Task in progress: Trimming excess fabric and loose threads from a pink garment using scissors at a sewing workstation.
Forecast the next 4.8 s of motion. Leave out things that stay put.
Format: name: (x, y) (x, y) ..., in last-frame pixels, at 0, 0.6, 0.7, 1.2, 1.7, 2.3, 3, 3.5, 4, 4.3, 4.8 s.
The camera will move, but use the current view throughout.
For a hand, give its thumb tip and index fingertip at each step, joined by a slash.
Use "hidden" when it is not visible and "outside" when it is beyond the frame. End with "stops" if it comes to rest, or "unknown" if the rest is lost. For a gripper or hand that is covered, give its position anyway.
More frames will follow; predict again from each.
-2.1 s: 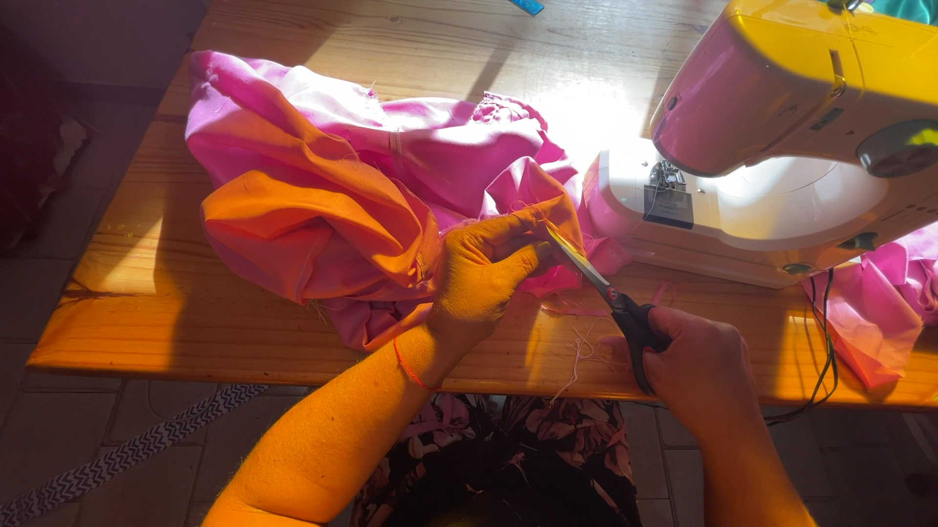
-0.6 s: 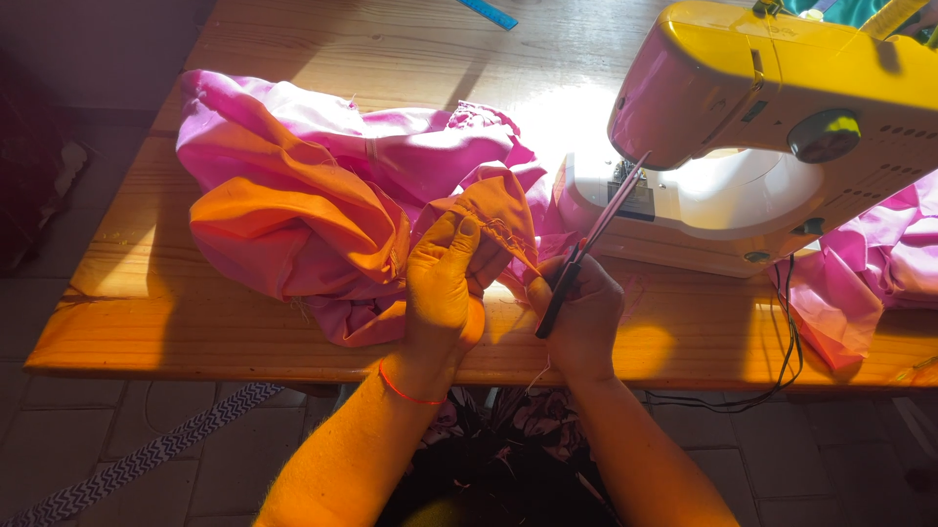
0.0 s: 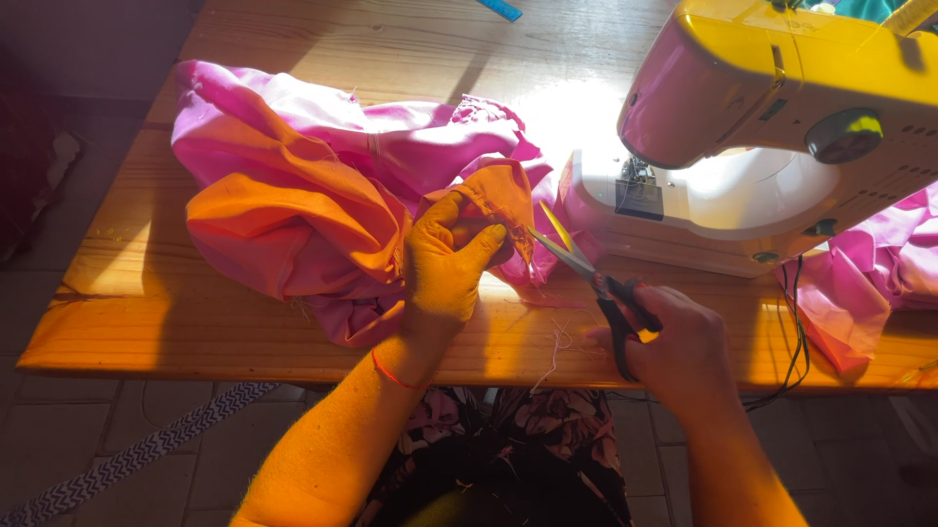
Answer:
black-handled scissors: (599, 281) (597, 302) (598, 301) (596, 297) (598, 299) (599, 301) (593, 301) (603, 304) stops
left hand: (515, 228)/(501, 196) (523, 236)/(512, 203) (523, 236)/(511, 205) (522, 233)/(515, 207) (524, 239)/(516, 211) (513, 239)/(513, 204) (514, 252)/(518, 198) (523, 242)/(530, 247) (521, 247)/(530, 244) (527, 250)/(534, 247) (525, 246)/(535, 255)
right hand: (581, 331)/(622, 322) (605, 351)/(639, 355) (605, 350)/(642, 359) (611, 341)/(640, 350) (607, 347)/(638, 347) (600, 344)/(623, 338) (597, 344)/(626, 348) (611, 345)/(638, 348) (607, 348)/(645, 352) (605, 344)/(638, 347) (617, 347)/(634, 350)

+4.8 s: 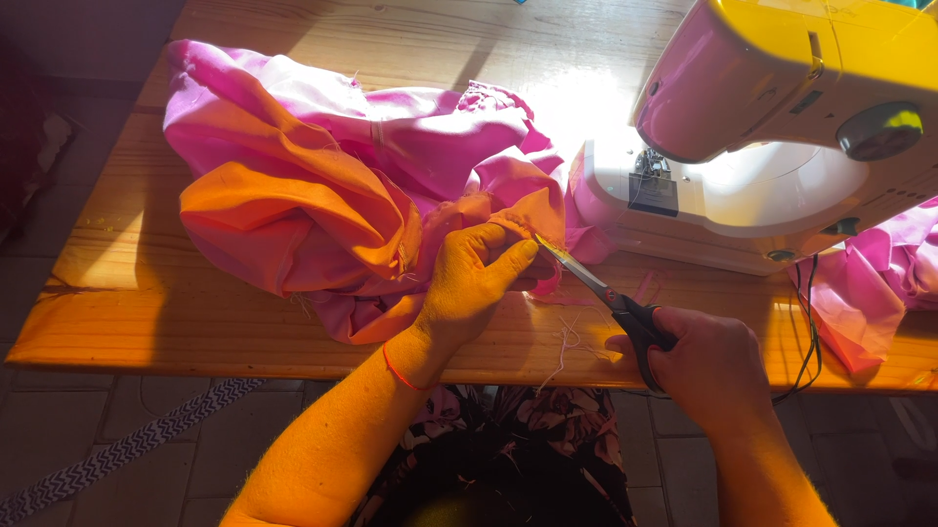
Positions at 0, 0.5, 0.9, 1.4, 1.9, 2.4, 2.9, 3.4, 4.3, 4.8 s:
black-handled scissors: (611, 299) (611, 300) (611, 297) (611, 300) (621, 248) (537, 277) (627, 244) (544, 292) (599, 329) (603, 327)
left hand: (536, 243)/(546, 252) (535, 247)/(548, 247) (541, 251)/(553, 252) (532, 238)/(550, 249) (546, 236)/(559, 246) (549, 260)/(543, 268) (512, 314)/(508, 302) (525, 251)/(512, 218) (524, 249)/(477, 183) (524, 258)/(483, 187)
right hand: (626, 346)/(644, 350) (618, 345)/(659, 353) (616, 342)/(654, 349) (629, 348)/(648, 351) (552, 285)/(586, 261) (544, 263)/(567, 256) (587, 253)/(602, 245) (511, 303)/(525, 291) (631, 385)/(639, 384) (603, 376)/(631, 372)

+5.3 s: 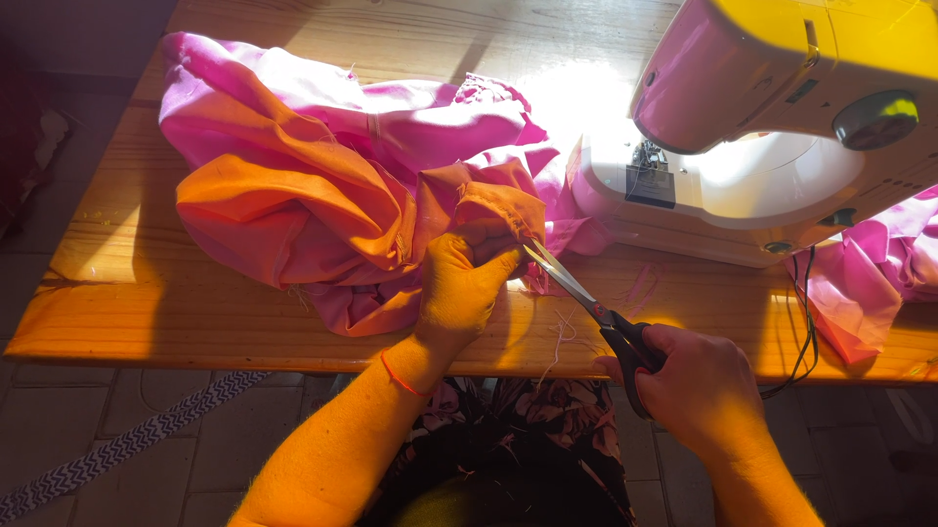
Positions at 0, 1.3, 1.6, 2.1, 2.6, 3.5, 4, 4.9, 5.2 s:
black-handled scissors: (602, 315) (612, 305) (610, 302) (605, 292) (600, 290) (606, 294) (599, 288) (605, 287) (606, 286)
left hand: (524, 251)/(519, 228) (524, 241)/(534, 239) (518, 242)/(525, 245) (521, 250)/(513, 245) (530, 262)/(544, 253) (522, 254)/(529, 257) (523, 267)/(542, 260) (517, 248)/(533, 234) (521, 246)/(534, 234)
right hand: (601, 362)/(642, 370) (609, 351)/(653, 347) (609, 350)/(642, 339) (606, 337)/(637, 324) (603, 336)/(654, 335) (610, 333)/(655, 332) (602, 326)/(654, 331) stops

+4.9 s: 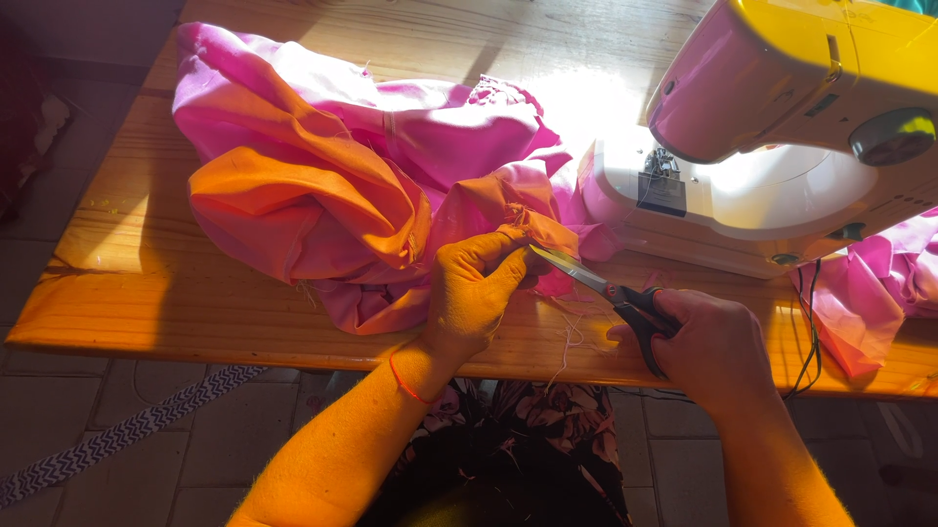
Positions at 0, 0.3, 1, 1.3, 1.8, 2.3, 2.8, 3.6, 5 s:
black-handled scissors: (614, 293) (615, 292) (613, 290) (633, 295) (614, 242) (627, 243) (626, 255) (627, 282) (596, 296)
left hand: (531, 251)/(547, 237) (535, 249)/(548, 237) (547, 261)/(556, 256) (540, 254)/(552, 259) (562, 269)/(567, 270) (537, 256)/(552, 246) (536, 245)/(535, 223) (531, 244)/(530, 221) (556, 264)/(551, 230)
right hand: (613, 332)/(664, 338) (616, 328)/(668, 335) (627, 332)/(630, 319) (616, 355)/(646, 352) (571, 265)/(589, 257) (558, 277)/(574, 268) (570, 303)/(607, 271) (607, 316)/(640, 329) (592, 341)/(628, 335)

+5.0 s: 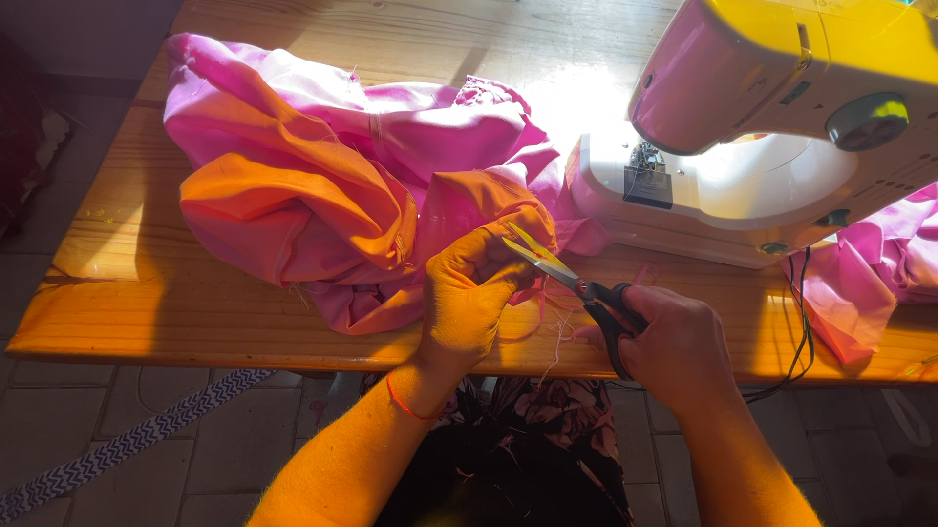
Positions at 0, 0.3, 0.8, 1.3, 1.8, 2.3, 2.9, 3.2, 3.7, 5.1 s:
black-handled scissors: (585, 290) (605, 289) (629, 216) (666, 208) (699, 211) (717, 212) (704, 217) (676, 222) (669, 215) (681, 233)
left hand: (542, 258)/(536, 225) (540, 262)/(535, 235) (524, 267)/(538, 251) (548, 326)/(529, 299) (466, 279)/(460, 268) (505, 291)/(504, 295) (490, 281)/(399, 214) (529, 285)/(523, 237) (548, 354)/(579, 343) (535, 307)/(555, 277)
right hand: (582, 334)/(618, 327) (588, 329)/(615, 336) (556, 263)/(571, 245) (565, 255)/(578, 246) (595, 247)/(611, 236) (603, 246)/(623, 230) (601, 251)/(607, 260) (578, 263)/(593, 255) (573, 266)/(581, 253) (567, 268)/(592, 256)

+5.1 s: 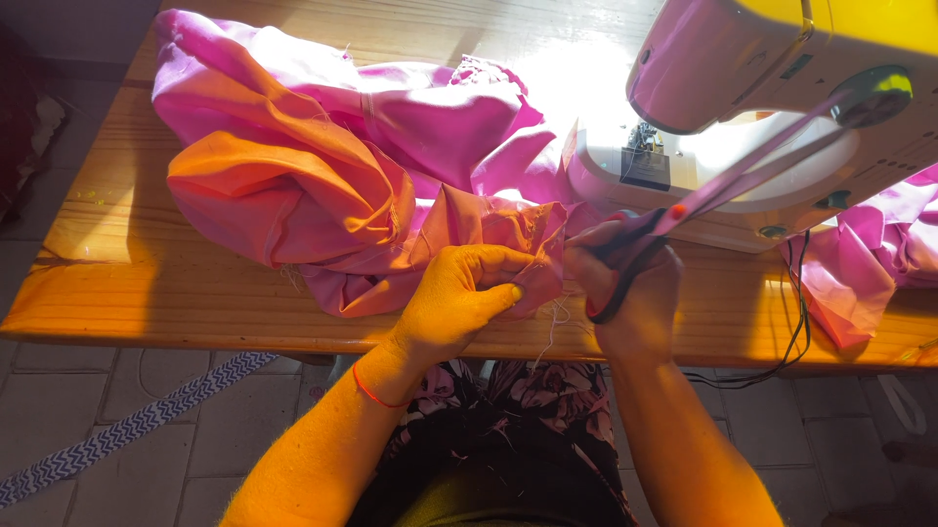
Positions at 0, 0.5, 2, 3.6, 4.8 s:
black-handled scissors: (674, 215) (630, 298) (612, 292) (677, 198) (566, 177)
pink satin garment: (362, 164) (360, 166) (362, 167) (348, 85) (389, 148)
left hand: (526, 291)/(547, 261) (525, 272)/(538, 241) (529, 280)/(545, 246) (170, 72)/(87, 31) (289, 98)/(332, 109)
right hand: (559, 251)/(585, 239) (618, 331)/(686, 337) (613, 320)/(663, 321) (628, 230)/(642, 219) (517, 213)/(539, 190)

